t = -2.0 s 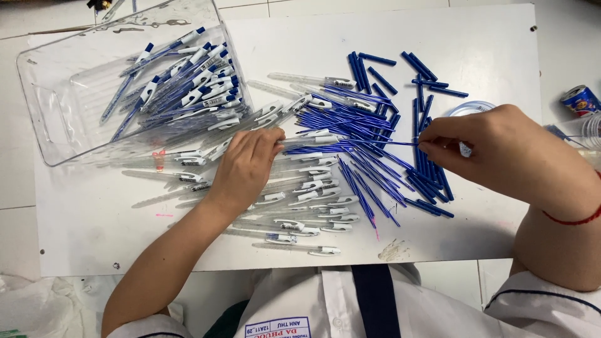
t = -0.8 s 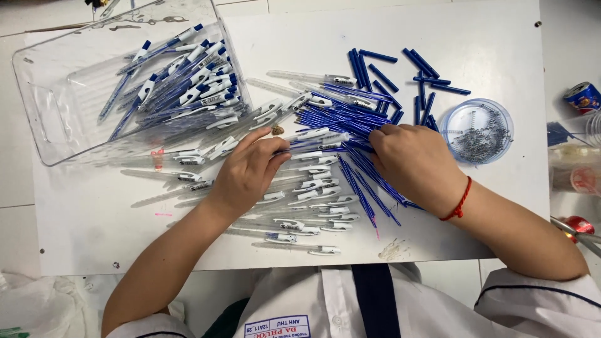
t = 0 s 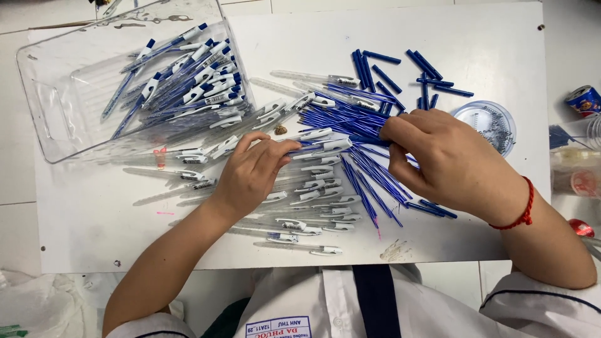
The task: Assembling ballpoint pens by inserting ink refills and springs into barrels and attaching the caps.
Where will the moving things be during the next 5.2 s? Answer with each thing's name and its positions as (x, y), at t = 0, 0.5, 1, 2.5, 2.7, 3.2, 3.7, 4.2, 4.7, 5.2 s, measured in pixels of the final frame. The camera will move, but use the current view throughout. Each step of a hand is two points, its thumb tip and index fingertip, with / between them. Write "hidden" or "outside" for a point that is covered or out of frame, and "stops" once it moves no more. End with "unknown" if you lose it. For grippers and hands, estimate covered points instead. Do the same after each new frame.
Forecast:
clear pen barrel with white clip: (305, 148) (302, 144) (304, 145) (314, 180) (313, 177) (310, 174) (306, 172) (306, 163) (310, 170) (310, 169)
dark blue pen plunger cap: (374, 142) (370, 139) (370, 137) (360, 165) (359, 160) (358, 162) (354, 165) hidden hidden hidden
left hand: (289, 155)/(297, 146) (286, 149)/(294, 139) (289, 148)/(295, 141) (300, 190)/(316, 182) (300, 184)/(316, 177) (300, 182)/(312, 174) (299, 183)/(308, 169) (297, 170)/(305, 162) (306, 178)/(311, 168) (305, 174)/(310, 164)
right hand: (393, 143)/(391, 147) (393, 143)/(389, 141) (393, 142)/(388, 131) (370, 174)/(374, 169) (370, 170)/(372, 163) (371, 171)/(379, 167) (364, 178)/(366, 170) (348, 162)/(350, 160) (351, 174)/(354, 168) (358, 168)/(356, 160)

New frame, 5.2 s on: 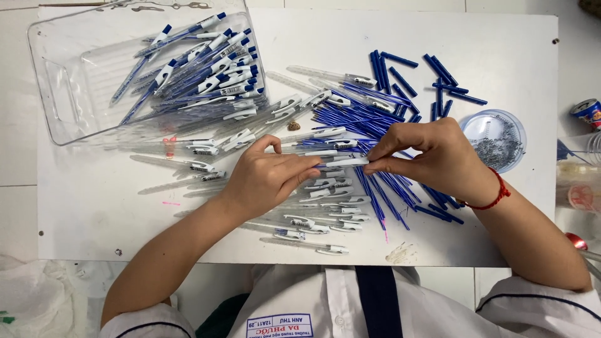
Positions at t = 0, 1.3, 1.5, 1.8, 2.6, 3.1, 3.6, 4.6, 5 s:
clear pen barrel with white clip: hidden (262, 125) (263, 125) (270, 124) (317, 155) (322, 162) (311, 151) stops
left hand: (318, 171)/(323, 161) (296, 139)/(295, 134) (294, 137)/(290, 134) (294, 139)/(293, 134) (285, 164)/(315, 154) (302, 168)/(323, 162) (298, 153)/(319, 159) (285, 161)/(312, 149) (286, 161)/(311, 149)
right hand: (372, 167)/(372, 158) (499, 125)/(513, 121) (485, 139)/(499, 137) (482, 129)/(491, 131) (381, 155)/(380, 147) (379, 164)/(375, 144) (404, 169)/(400, 165) (418, 155)/(411, 155) (434, 141)/(423, 148)

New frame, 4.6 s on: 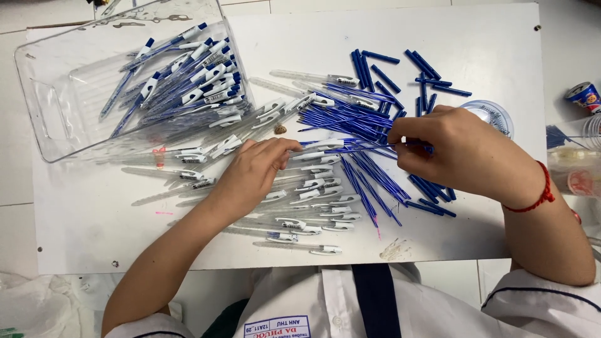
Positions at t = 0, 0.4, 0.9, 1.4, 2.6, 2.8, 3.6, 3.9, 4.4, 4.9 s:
thin blue ink refill: (377, 144) (380, 139) (336, 146) hidden hidden hidden hidden hidden hidden hidden
dark blue pen plunger cap: hidden hidden hidden hidden (403, 138) (405, 123) (361, 140) (356, 142) (353, 147) (350, 152)
left hand: (274, 164)/(299, 151) (275, 164)/(298, 150) (286, 159)/(303, 154) (276, 151)/(293, 146) (284, 156)/(299, 150) (288, 158)/(303, 150) (290, 163)/(305, 153) (292, 166)/(307, 153) (287, 163)/(301, 149) (294, 169)/(308, 160)
right hand: (403, 150)/(396, 150) (417, 135)/(406, 143) (373, 153)/(372, 86) (395, 135)/(395, 126) (417, 139)/(420, 145) (402, 137)/(393, 127) (364, 145)/(361, 136) (364, 140)/(358, 139) (382, 125)/(371, 79) (349, 158)/(354, 158)

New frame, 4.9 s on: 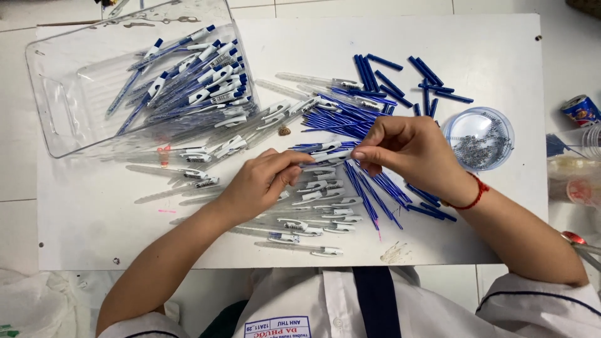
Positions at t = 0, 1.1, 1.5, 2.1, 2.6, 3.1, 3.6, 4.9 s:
clear pen barrel with white clip: (310, 161) (174, 75) (166, 69) stops
clear pen barrel with white clip: (286, 117) (286, 117) (286, 117) (286, 116) (288, 114) (318, 148) stops
left hand: (299, 168)/(312, 159) (164, 85)/(173, 75) (283, 131)/(281, 126) (258, 131)/(277, 102) (279, 132)/(282, 114) (303, 164)/(310, 146) (303, 165)/(312, 147) (305, 156)/(313, 146)
right hand: (354, 157)/(359, 158) (379, 127)/(370, 107) (477, 118)/(487, 115) (471, 138)/(472, 137) (484, 125)/(492, 127) (382, 133)/(378, 126) (378, 136)/(375, 131) (372, 177)/(370, 172)

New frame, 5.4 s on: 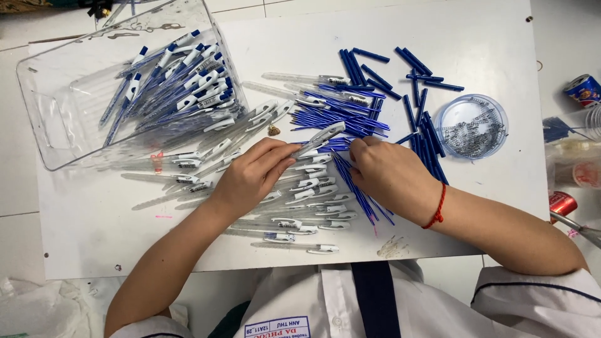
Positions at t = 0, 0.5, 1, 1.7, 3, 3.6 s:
thin blue ink refill: hidden (357, 153) (371, 119) (365, 119) hidden hidden
dark blue pen plunger cap: hidden hidden hidden hidden (389, 146) (370, 110)
right hand: (360, 169)/(361, 160) (368, 159)/(370, 154) (388, 121)/(382, 122) (383, 113)/(379, 116) (401, 151)/(393, 145) (366, 120)/(371, 103)

